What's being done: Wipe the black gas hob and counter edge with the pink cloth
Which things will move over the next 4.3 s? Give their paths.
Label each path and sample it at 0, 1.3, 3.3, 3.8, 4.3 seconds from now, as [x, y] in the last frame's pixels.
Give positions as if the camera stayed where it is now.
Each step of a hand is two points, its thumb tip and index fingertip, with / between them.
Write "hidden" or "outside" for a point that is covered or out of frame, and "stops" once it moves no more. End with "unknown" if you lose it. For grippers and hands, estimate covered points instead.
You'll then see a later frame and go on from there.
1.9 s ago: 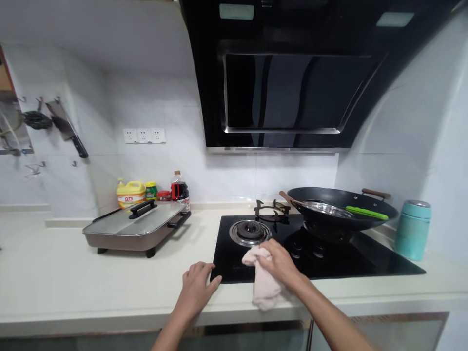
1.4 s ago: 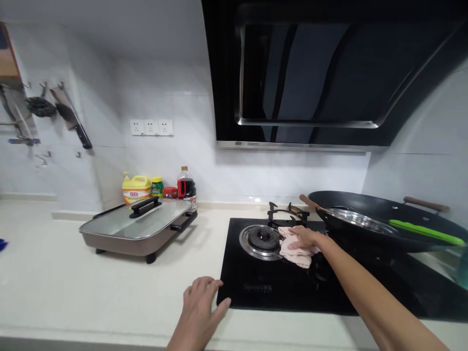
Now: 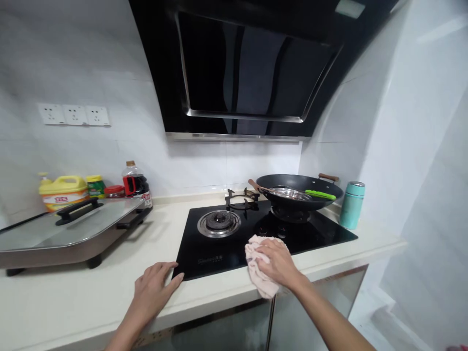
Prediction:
pink cloth: [265, 265] [353, 239] [373, 254] [312, 277] [212, 305]
right hand: [256, 260]/[253, 255] [355, 231]/[360, 231] [366, 262]/[363, 240] [297, 287]/[290, 263] [196, 310]/[190, 295]

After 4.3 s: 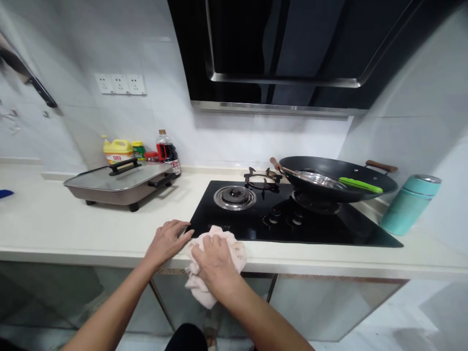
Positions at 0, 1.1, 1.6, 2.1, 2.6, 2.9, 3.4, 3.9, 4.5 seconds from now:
pink cloth: [214, 262] [241, 231] [232, 227] [259, 206] [279, 200] [278, 207] [279, 206] [266, 202] [256, 223]
right hand: [199, 261]/[196, 249] [244, 212]/[244, 203] [224, 241]/[219, 233] [251, 205]/[251, 200] [270, 200]/[270, 197] [280, 212]/[274, 205] [293, 220]/[276, 208] [268, 213]/[261, 202] [253, 237]/[250, 228]

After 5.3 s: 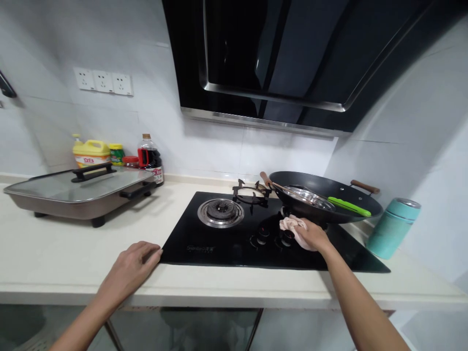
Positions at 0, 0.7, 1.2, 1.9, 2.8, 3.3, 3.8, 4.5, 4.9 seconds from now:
pink cloth: [295, 230] [274, 224] [269, 224] [286, 227] [306, 252] [296, 257] [235, 247] [170, 257] [215, 259]
left hand: [161, 251]/[160, 252] [159, 250]/[159, 253] [159, 250]/[158, 254] [156, 249]/[157, 254] [156, 250]/[159, 253] [157, 250]/[160, 253] [156, 250]/[158, 254] [151, 245]/[154, 249] [149, 245]/[152, 251]
right hand: [296, 225]/[295, 222] [274, 237]/[271, 232] [274, 238]/[269, 229] [287, 223]/[288, 230] [300, 249]/[305, 238] [292, 274]/[290, 254] [227, 248]/[225, 237] [149, 280]/[151, 262] [211, 278]/[207, 260]

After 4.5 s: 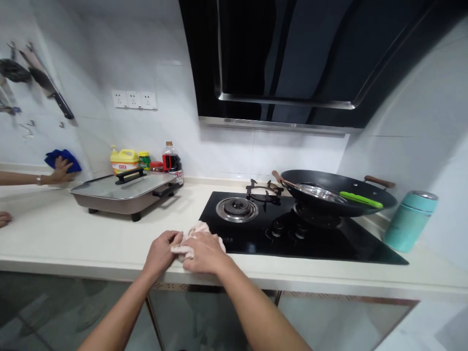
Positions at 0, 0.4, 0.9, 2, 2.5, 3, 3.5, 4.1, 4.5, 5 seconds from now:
pink cloth: [197, 244] [236, 246] [384, 267] [293, 280] [394, 283] [286, 278] [224, 272] [222, 274] [227, 277] [236, 276]
left hand: [182, 234]/[183, 239] [181, 234]/[182, 239] [188, 238]/[189, 240] [187, 238]/[188, 240] [188, 237]/[189, 238] [188, 238]/[189, 239] [190, 240]/[191, 231] [225, 312]/[219, 265] [229, 298]/[238, 281] [252, 307]/[259, 274]
right hand: [183, 261]/[183, 248] [233, 262]/[228, 247] [384, 264]/[381, 262] [303, 298]/[291, 292] [393, 299]/[394, 283] [277, 286]/[271, 270] [208, 281]/[206, 264] [218, 299]/[212, 267] [247, 296]/[236, 266] [277, 264]/[273, 250]

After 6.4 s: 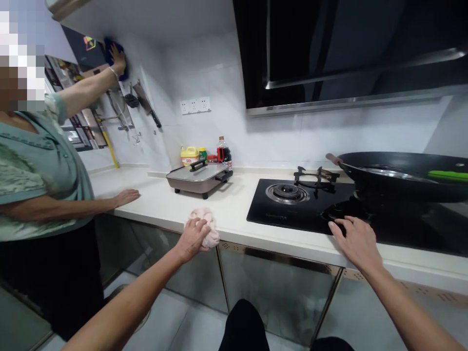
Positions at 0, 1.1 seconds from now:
pink cloth: [203, 228] [253, 238]
left hand: [208, 247]/[211, 231] [255, 260]/[257, 242]

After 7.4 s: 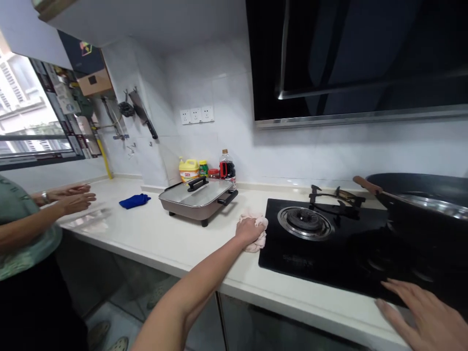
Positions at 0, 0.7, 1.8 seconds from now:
pink cloth: [252, 232] [207, 263] [341, 314]
left hand: [264, 227]/[258, 226] [205, 257]/[211, 250] [360, 338]/[353, 319]

